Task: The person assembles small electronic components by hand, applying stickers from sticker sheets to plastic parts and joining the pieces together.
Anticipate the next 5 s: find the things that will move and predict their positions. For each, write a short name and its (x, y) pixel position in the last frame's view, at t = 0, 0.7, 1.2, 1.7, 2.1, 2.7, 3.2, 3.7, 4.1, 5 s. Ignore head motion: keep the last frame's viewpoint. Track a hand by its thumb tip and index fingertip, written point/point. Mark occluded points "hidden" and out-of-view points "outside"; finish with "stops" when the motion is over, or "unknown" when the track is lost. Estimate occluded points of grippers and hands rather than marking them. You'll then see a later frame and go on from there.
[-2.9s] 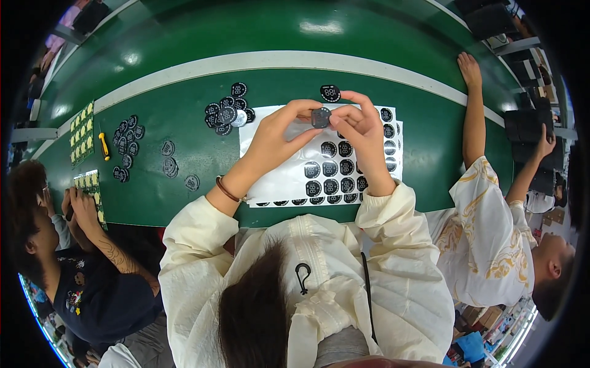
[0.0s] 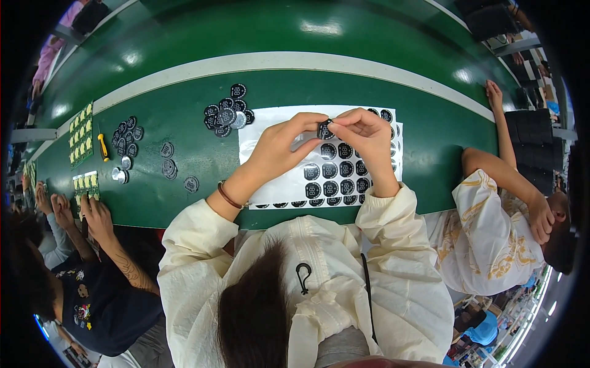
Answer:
round dark plastic disc: (324, 131) (324, 130) (323, 134) (300, 116) hidden hidden hidden hidden hidden hidden
round black printed sticker: hidden (325, 129) (323, 134) (300, 116) hidden hidden hidden hidden hidden hidden
round dark plastic disc: (167, 149) (167, 149) (167, 149) (167, 149) (166, 143) (165, 135) (316, 127) stops
round black printed sticker: (372, 113) (372, 113) (372, 113) (372, 113) (372, 113) (372, 113) (372, 113) (372, 113) (375, 121) (395, 96)
left hand: (320, 142)/(323, 116) (322, 143)/(323, 117) (313, 144)/(323, 122) (292, 124)/(294, 104) (194, 123)/(180, 110) (175, 136)/(163, 124) (313, 138)/(314, 117) (312, 142)/(316, 119) (315, 142)/(317, 119) (315, 139)/(315, 113)

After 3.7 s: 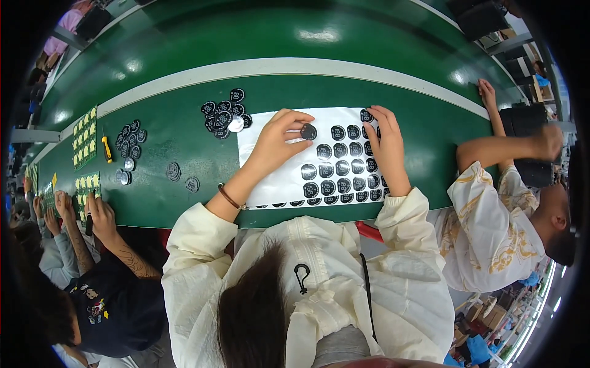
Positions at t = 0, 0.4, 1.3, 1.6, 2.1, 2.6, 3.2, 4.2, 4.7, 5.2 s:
round black printed sticker: (366, 116) (369, 121) (387, 96) (323, 89) (321, 90) (326, 124) (318, 130) (315, 131) (313, 136) (311, 130)
right hand: (368, 124)/(371, 112) (372, 124)/(377, 120) (379, 123)/(388, 104) (322, 131)/(329, 96) (328, 126)/(335, 91) (339, 123)/(340, 112) (326, 132)/(331, 122) (321, 132)/(326, 127) (317, 134)/(325, 130) (336, 122)/(331, 132)

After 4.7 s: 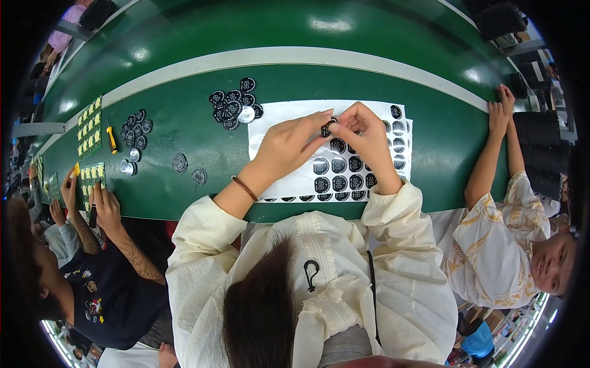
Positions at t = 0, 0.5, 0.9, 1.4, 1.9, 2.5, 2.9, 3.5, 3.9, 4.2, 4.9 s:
round dark plastic disc: (180, 161) (180, 161) (180, 161) (180, 156) (180, 151) (317, 106) (319, 105) (327, 117) (328, 119) (329, 119) (325, 122)
round black printed sticker: (353, 126) (353, 126) (353, 126) (353, 126) (353, 126) (353, 126) (364, 125) (331, 117) (330, 119) (331, 119) (325, 121)
left hand: (325, 140)/(326, 117) (325, 135)/(318, 106) (241, 101)/(234, 85) (181, 160)/(171, 149) (181, 149)/(173, 145) (318, 114)/(318, 93) (321, 119)/(320, 94) (328, 130)/(327, 107) (330, 131)/(328, 109) (330, 131)/(329, 109) (323, 130)/(325, 111)
right hand: (331, 126)/(339, 122) (351, 115)/(346, 125) (347, 113)/(344, 121) (358, 113)/(360, 111) (357, 134)/(360, 116) (354, 135)/(358, 121) (362, 131)/(369, 122) (334, 120)/(341, 112) (333, 120)/(341, 114) (334, 121)/(340, 115) (329, 123)/(337, 117)

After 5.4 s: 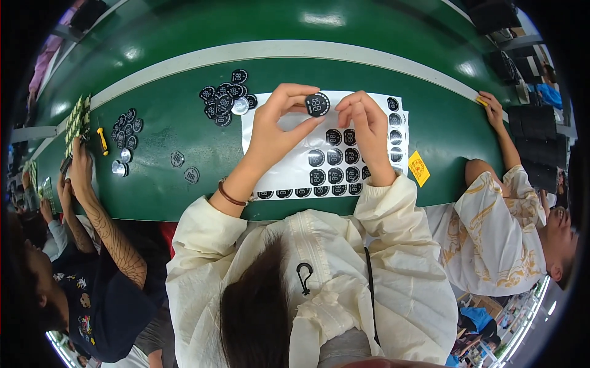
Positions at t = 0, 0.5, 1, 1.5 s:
round dark plastic disc: (317, 104) (282, 102) (210, 129) (210, 129)
round black printed sticker: (317, 104) (282, 101) (210, 129) (210, 129)
left hand: (320, 119)/(317, 92) (278, 112)/(278, 87) (186, 148)/(170, 132) (179, 158)/(172, 150)
right hand: (344, 106)/(341, 111) (360, 97)/(355, 100) (380, 114)/(382, 106) (369, 133)/(373, 112)

